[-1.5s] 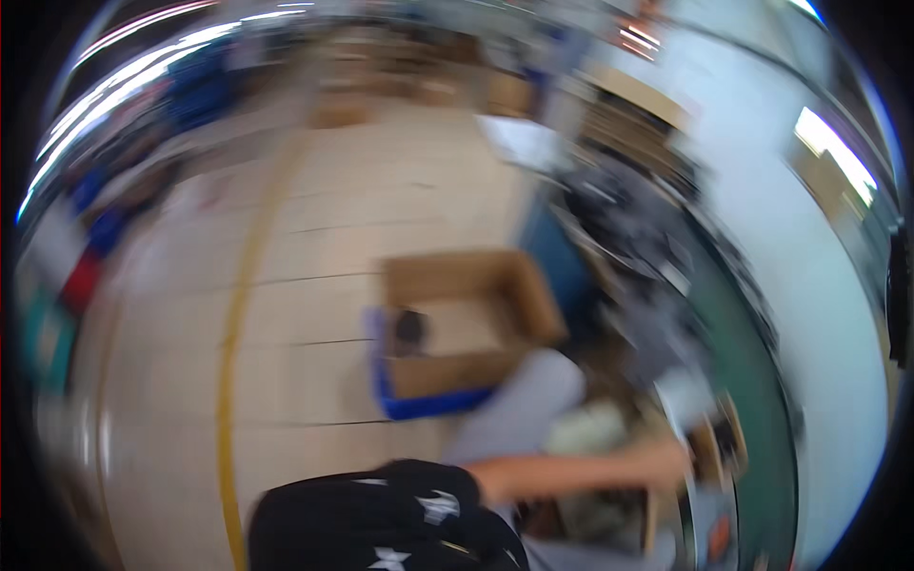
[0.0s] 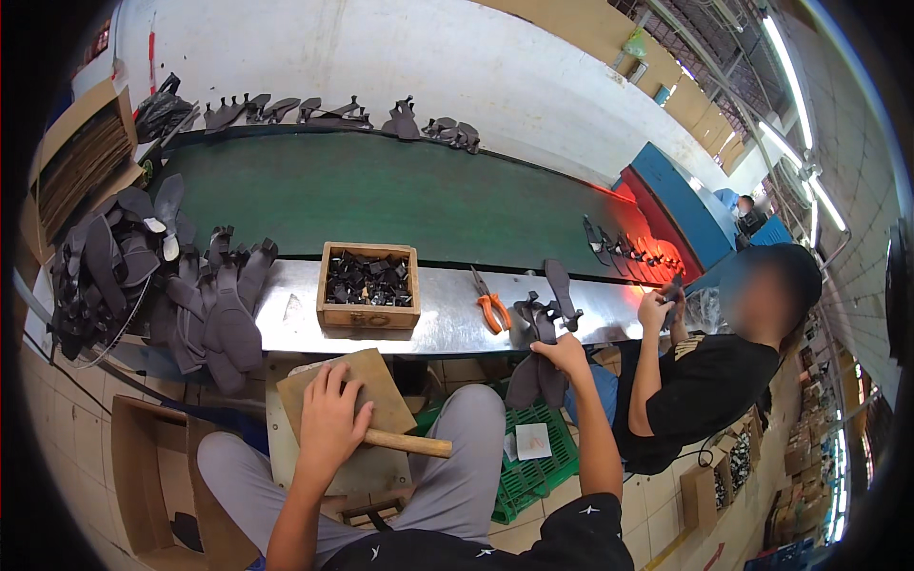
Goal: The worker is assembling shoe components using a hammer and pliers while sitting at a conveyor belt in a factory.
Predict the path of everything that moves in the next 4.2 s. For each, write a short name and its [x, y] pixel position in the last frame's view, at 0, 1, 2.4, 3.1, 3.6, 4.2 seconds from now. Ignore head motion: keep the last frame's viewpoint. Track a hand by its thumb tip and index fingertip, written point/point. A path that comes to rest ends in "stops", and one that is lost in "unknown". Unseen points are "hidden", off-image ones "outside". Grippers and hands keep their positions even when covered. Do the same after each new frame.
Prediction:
dark gray heeled shoe sole: [561, 293] [561, 293] [342, 484] [388, 511] [398, 507] [418, 503]
bunch of gray shoe soles: [537, 360] [227, 340] [191, 298] stops
small black heel tip: hidden hidden [396, 445] [400, 458] [401, 447] [367, 452]
left hand: [368, 408]/[358, 386] [203, 284]/[199, 314] [352, 473]/[290, 398] [346, 492]/[328, 432] [358, 483]/[341, 428] [357, 472]/[358, 434]
right hand: [533, 346]/[554, 350] [476, 361]/[468, 351] [394, 463]/[373, 417] [399, 477]/[399, 398] [396, 464]/[397, 443] [371, 463]/[372, 450]

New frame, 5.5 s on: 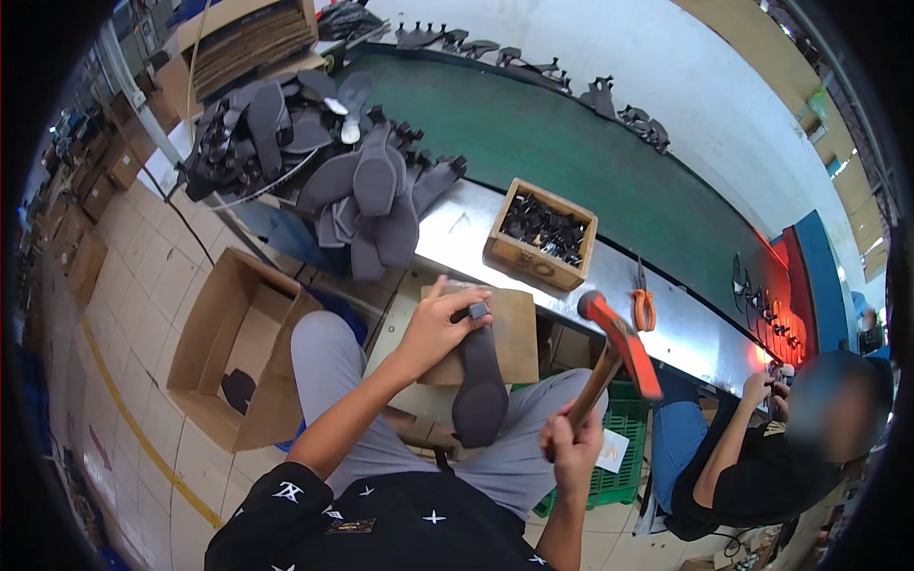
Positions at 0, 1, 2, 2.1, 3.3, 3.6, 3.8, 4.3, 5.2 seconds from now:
red-headed hammer with wooden handle: [606, 368] [523, 356] [530, 324] [557, 328] [491, 348] stops
dark gray heeled shoe sole: [480, 374] [472, 373] [469, 371] [469, 372] [476, 519] [485, 527] [490, 527] [489, 510] [485, 566]
small black heel tip: [478, 310] [473, 306] [474, 307] [474, 308] [515, 474] [525, 479] [533, 476] [516, 457] [521, 528]
left hand: [488, 324]/[490, 299] [470, 320]/[478, 296] [479, 336]/[454, 259] [478, 338]/[453, 261] [515, 490]/[518, 516] [521, 504]/[522, 525] [525, 505]/[534, 519] [518, 479]/[519, 504] [518, 544]/[519, 541]
right hand: [555, 416]/[559, 405] [518, 396]/[530, 367] [530, 375]/[545, 332] [542, 378]/[562, 332] [551, 476]/[489, 466] [565, 481]/[502, 482] [570, 478]/[505, 474] [555, 461]/[490, 442] [583, 527]/[530, 434]

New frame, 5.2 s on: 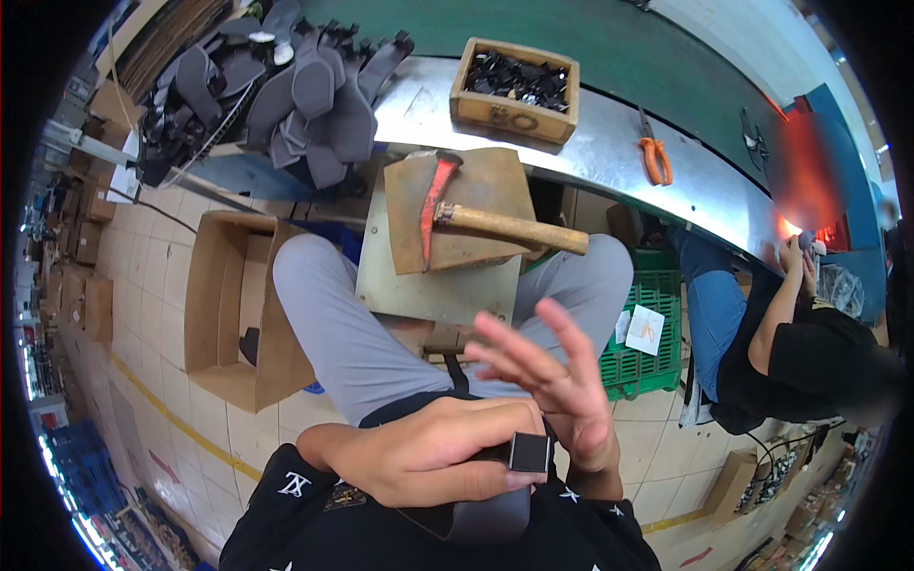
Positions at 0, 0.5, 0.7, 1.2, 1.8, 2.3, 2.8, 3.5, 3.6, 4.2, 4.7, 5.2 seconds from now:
red-headed hammer with wooden handle: [478, 221] [478, 221] [478, 221] [478, 231] [666, 398] [728, 293] [643, 269] [593, 281] [591, 278] [586, 267] [578, 252] [611, 281]
dark gray heeled shoe sole: [488, 507] [666, 382] [645, 355] [645, 343] stops
dark gray heeled shoe sole: hidden hidden hidden [692, 172] [692, 172] [692, 172] [692, 172] [692, 172] [692, 172] [692, 172] [727, 191] [551, 239]
small black heel tip: [530, 453] [720, 349] hidden hidden hidden hidden hidden hidden hidden hidden hidden hidden
small black heel tip: hidden hidden hidden hidden hidden [620, 187] [598, 258] [557, 283] [554, 282] hidden hidden hidden
left hand: [525, 477]/[530, 471] [642, 406]/[678, 338] [603, 384]/[623, 334] [453, 148]/[462, 139] [529, 92]/[522, 90] [611, 188]/[604, 180] [593, 273]/[598, 261] [476, 171]/[463, 167] [471, 172]/[462, 166] [691, 205]/[702, 174] [716, 204]/[730, 208] [544, 144]/[559, 112]
right hand: [611, 450]/[532, 318] [675, 374]/[680, 352] [666, 349]/[671, 347] [507, 262]/[519, 208] [609, 382]/[602, 369] [681, 264]/[663, 237] [603, 263]/[602, 261] [565, 282]/[565, 287] [561, 280]/[559, 284] [557, 268]/[547, 270] [551, 255]/[548, 245] [581, 274]/[578, 269]

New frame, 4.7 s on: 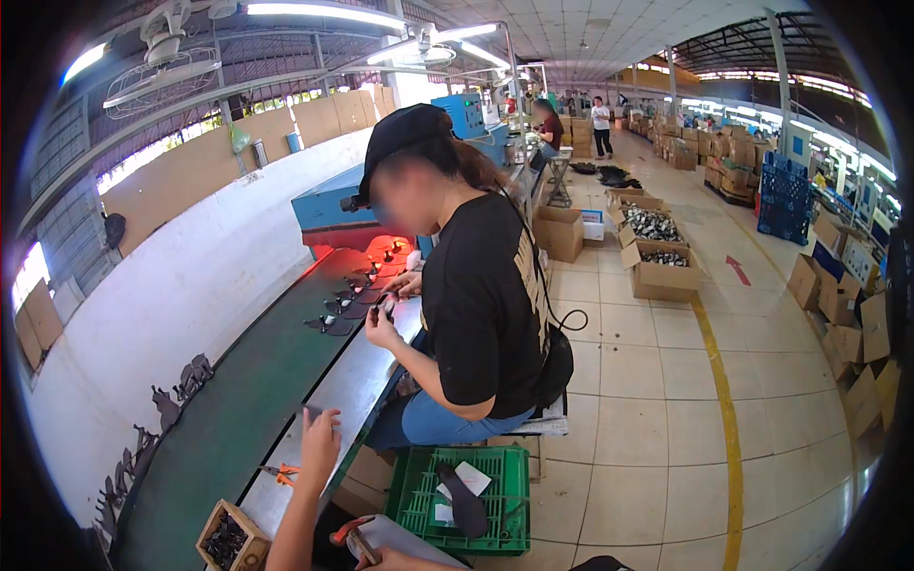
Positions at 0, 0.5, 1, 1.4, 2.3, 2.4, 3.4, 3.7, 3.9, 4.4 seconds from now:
red-headed hammer with wooden handle: [361, 547] [377, 537] outside outside outside outside outside outside outside outside
dark gray heeled shoe sole: [317, 415] outside outside outside outside outside outside outside outside outside
left hand: [327, 429]/[331, 415] [251, 566]/[233, 550] outside outside outside outside outside outside outside outside
right hand: [356, 569]/[352, 566] [368, 557]/[368, 555] outside outside outside outside outside outside outside outside

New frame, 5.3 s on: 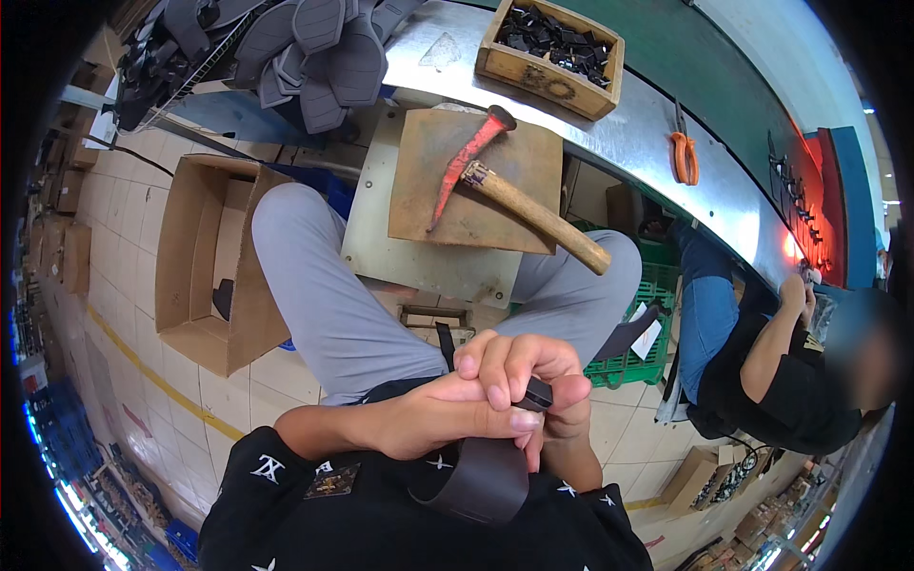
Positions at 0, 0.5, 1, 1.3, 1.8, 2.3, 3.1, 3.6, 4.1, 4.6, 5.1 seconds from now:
dark gray heeled shoe sole: [488, 464] [501, 460] [597, 344] [629, 337] [632, 329] [642, 339] stops
dark gray heeled shoe sole: hidden hidden hidden hidden hidden hidden [854, 233] [854, 233] [755, 180] hidden hidden
small black heel tip: [536, 393] [533, 388] [618, 266] hidden hidden hidden hidden hidden hidden hidden hidden
left hand: [526, 420]/[533, 455] [526, 417]/[534, 443] [595, 301]/[608, 269] [627, 391]/[627, 393] [576, 351]/[569, 358] [531, 292]/[524, 298] [529, 283]/[524, 285] [518, 269]/[524, 266] [515, 211]/[533, 186] [632, 198]/[645, 88] [387, 238]/[289, 141]
right hand: [596, 388]/[509, 401] [603, 397]/[490, 393] [596, 374]/[593, 356] [638, 334]/[636, 330] [618, 327]/[632, 321] [594, 291]/[626, 284] [596, 291]/[626, 284] [622, 287]/[643, 277] [726, 192]/[736, 199] [703, 175]/[711, 162] [492, 189]/[525, 153]

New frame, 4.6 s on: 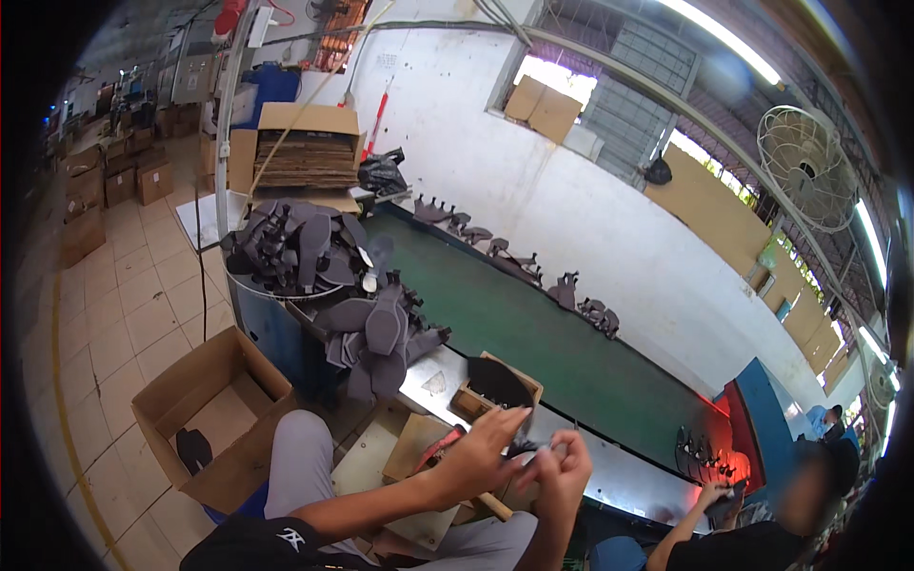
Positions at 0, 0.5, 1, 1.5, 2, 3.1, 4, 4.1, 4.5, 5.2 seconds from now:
red-headed hammer with wooden handle: [454, 468] [454, 468] [539, 511] [534, 564] [578, 520] [462, 442] [499, 449] [543, 473] [485, 460] [442, 454]
dark gray heeled shoe sole: [507, 400] [409, 429] [471, 453] [488, 455] [488, 455] [431, 489] [434, 489] [433, 488] [431, 491] [414, 522]
small black heel tip: hidden hidden hidden hidden [544, 478] hidden [453, 443] [454, 442] [449, 447] [454, 513]
left hand: [518, 462]/[523, 416] [415, 455]/[404, 405] [466, 426]/[462, 405] [494, 391]/[488, 387] [521, 483]/[535, 474] [447, 450]/[448, 436] [447, 456]/[451, 435] [446, 461]/[450, 418] [441, 467]/[446, 420] [443, 526]/[447, 523]
right hand: [552, 449]/[558, 443] [449, 463]/[471, 448] [515, 519]/[518, 522] [519, 551]/[495, 561] [553, 511]/[539, 497] [464, 450]/[462, 438] [495, 480]/[506, 454] [508, 489]/[519, 462] [480, 488]/[489, 468] [453, 505]/[447, 482]

